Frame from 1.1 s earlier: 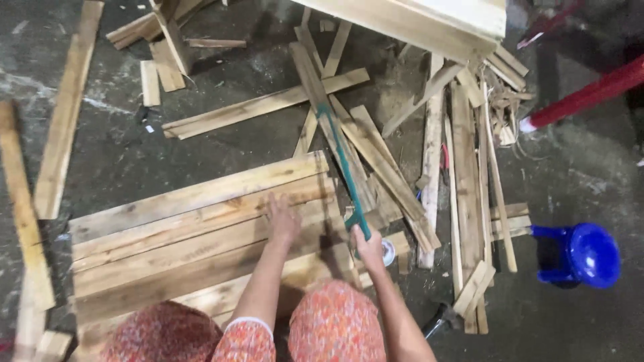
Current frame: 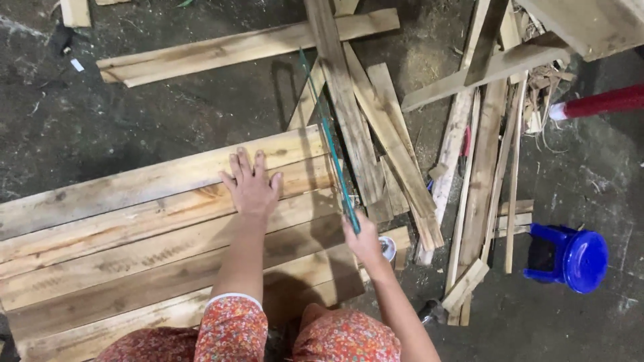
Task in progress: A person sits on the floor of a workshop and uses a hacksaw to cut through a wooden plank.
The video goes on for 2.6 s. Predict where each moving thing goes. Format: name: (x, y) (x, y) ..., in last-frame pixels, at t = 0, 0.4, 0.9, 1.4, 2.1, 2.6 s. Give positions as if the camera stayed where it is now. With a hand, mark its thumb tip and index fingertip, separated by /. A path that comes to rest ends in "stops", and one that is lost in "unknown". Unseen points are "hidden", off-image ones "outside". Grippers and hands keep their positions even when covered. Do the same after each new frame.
teal hacksaw: (332, 149) (342, 186) (347, 192) (346, 193) (343, 201) (393, 209)
left hand: (280, 174)/(260, 153) (312, 174)/(296, 153) (313, 169)/(300, 149) (311, 173)/(301, 151) (308, 183)/(299, 164) (238, 302)/(238, 278)
right hand: (347, 218)/(349, 224) (354, 264)/(354, 274) (360, 270)/(357, 269) (355, 273)/(353, 268) (353, 280)/(350, 278) (393, 274)/(391, 273)

